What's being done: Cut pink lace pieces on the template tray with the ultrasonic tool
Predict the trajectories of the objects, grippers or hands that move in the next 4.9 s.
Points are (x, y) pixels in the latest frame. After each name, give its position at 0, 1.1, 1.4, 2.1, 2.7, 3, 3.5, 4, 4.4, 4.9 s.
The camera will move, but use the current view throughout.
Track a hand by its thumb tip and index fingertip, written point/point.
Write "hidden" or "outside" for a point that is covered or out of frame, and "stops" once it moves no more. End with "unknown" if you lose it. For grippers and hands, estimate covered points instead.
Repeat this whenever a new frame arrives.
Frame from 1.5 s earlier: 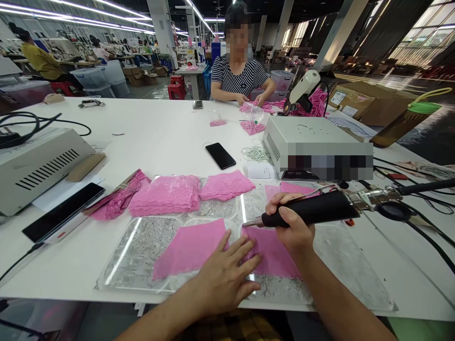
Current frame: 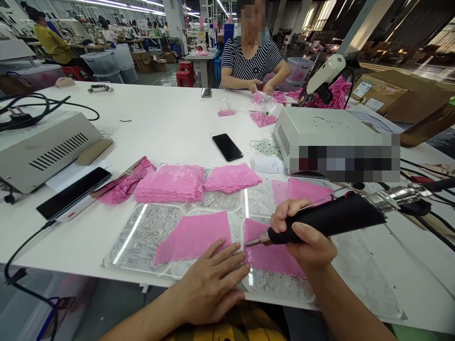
black ultrasonic hand tool: (331, 218) (380, 231) (377, 231) (408, 234) (401, 234) (441, 248) (437, 252) outside outside (450, 260)
left hand: (240, 290)/(251, 268) (253, 248)/(258, 231) (252, 248)/(255, 229) (248, 247)/(256, 228) (247, 247)/(256, 228) (247, 245)/(255, 227) (249, 248)/(257, 230) (288, 252)/(293, 239) stops
right hand: (296, 224)/(294, 217) (332, 219)/(336, 214) (330, 219)/(334, 214) (352, 219)/(355, 216) (346, 221)/(350, 218) (379, 229)/(382, 224) (379, 234)/(383, 229) (397, 242)/(401, 237) (391, 241)/(397, 234) (383, 237)/(389, 231)

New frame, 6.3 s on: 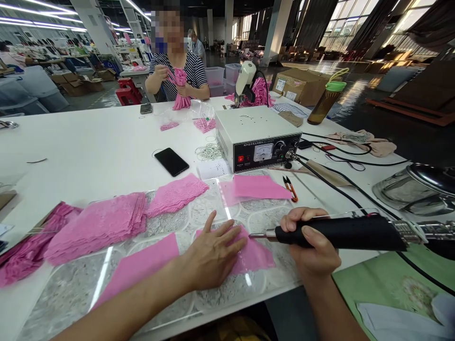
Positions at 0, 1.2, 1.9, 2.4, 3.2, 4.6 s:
black ultrasonic hand tool: (343, 233) (357, 242) (397, 264) (398, 264) (402, 273) (399, 272)
left hand: (239, 257)/(249, 241) (238, 257)/(249, 244) (237, 256)/(250, 243) (236, 255)/(250, 243) (267, 287)/(266, 282) (267, 290)/(271, 272)
right hand: (306, 229)/(306, 222) (315, 235)/(314, 229) (352, 254)/(349, 245) (351, 255)/(349, 247) (360, 254)/(360, 246) (347, 252)/(348, 241)

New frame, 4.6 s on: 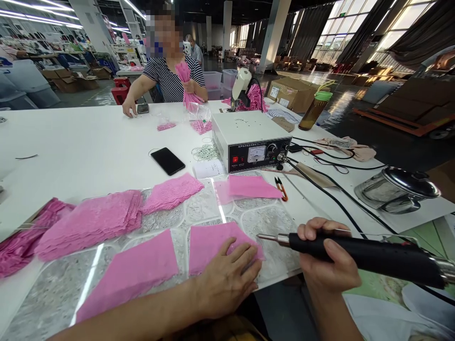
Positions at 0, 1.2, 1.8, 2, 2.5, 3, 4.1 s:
black ultrasonic hand tool: (366, 256) (289, 276) (289, 276) hidden hidden hidden hidden
pink layered lace panel: (219, 245) (172, 257) (154, 269) (150, 274) (144, 273) (95, 197) (82, 228)
pink layered lace panel: (134, 271) (134, 271) (134, 271) (134, 271) (139, 280) (98, 199) hidden
left hand: (257, 281)/(261, 264) (133, 252)/(137, 253) (77, 317)/(85, 318) (74, 328)/(79, 332) (77, 328)/(89, 327) (24, 213)/(43, 213) unknown

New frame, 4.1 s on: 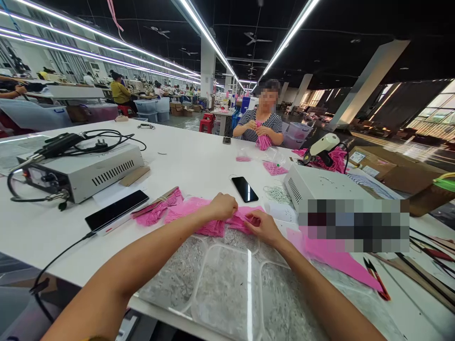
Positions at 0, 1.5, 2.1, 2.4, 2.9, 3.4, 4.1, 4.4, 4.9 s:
pink lace piece: (245, 218) (226, 281) stops
pink lace piece: hidden hidden hidden (248, 224) (242, 223) (245, 224) (264, 223) (283, 229) (297, 280)
right hand: (245, 222)/(245, 219) (247, 231)/(244, 226) (262, 232)/(258, 228) (241, 226)/(240, 221) (242, 214)/(244, 223) (243, 216)/(242, 220) (271, 207)/(270, 214) (317, 234)/(311, 238) (325, 297)/(318, 281)

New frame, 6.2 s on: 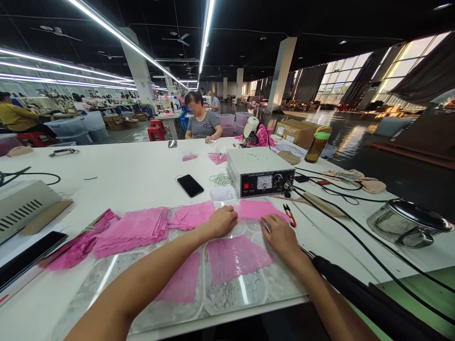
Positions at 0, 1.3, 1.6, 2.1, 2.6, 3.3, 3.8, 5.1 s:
sheer pink mesh piece: (249, 212) (240, 242) (237, 249) (230, 251) (203, 258) (171, 275) (175, 265) (171, 283)
left hand: (239, 224)/(238, 216) (217, 250)/(220, 255) (213, 259)/(216, 264) (206, 248)/(207, 255) (190, 287)/(193, 289) (157, 258)/(161, 267) (166, 245)/(166, 247) (136, 285)/(143, 286)
right hand: (266, 226)/(261, 220) (261, 247)/(255, 248) (262, 253)/(252, 253) (253, 248)/(246, 248) (208, 230)/(199, 235) (178, 256)/(170, 253) (184, 268)/(184, 265) (195, 290)/(191, 292)

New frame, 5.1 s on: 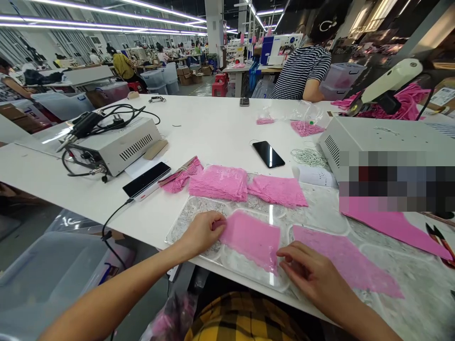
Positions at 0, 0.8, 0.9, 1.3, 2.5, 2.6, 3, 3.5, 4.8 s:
sheer pink mesh piece: (249, 238) (251, 237) (251, 237) (260, 239) stops
sheer pink mesh piece: (387, 224) (387, 224) (387, 224) (385, 218) (399, 203) (407, 208) (398, 227) (363, 255) (361, 258)
left hand: (223, 226)/(226, 229) (224, 224)/(226, 225) (222, 224)/(225, 224) (214, 207)/(212, 207) (374, 200)/(387, 185) (384, 200)/(381, 199) (365, 202)/(366, 194) (345, 219)/(317, 226) (300, 241)/(300, 211)
right hand: (285, 261)/(278, 260) (281, 261)/(277, 268) (292, 256)/(284, 258) (348, 206)/(351, 207) (413, 193)/(393, 196) (417, 196)/(392, 199) (386, 203)/(376, 211) (334, 229)/(330, 228) (355, 241)/(352, 239)

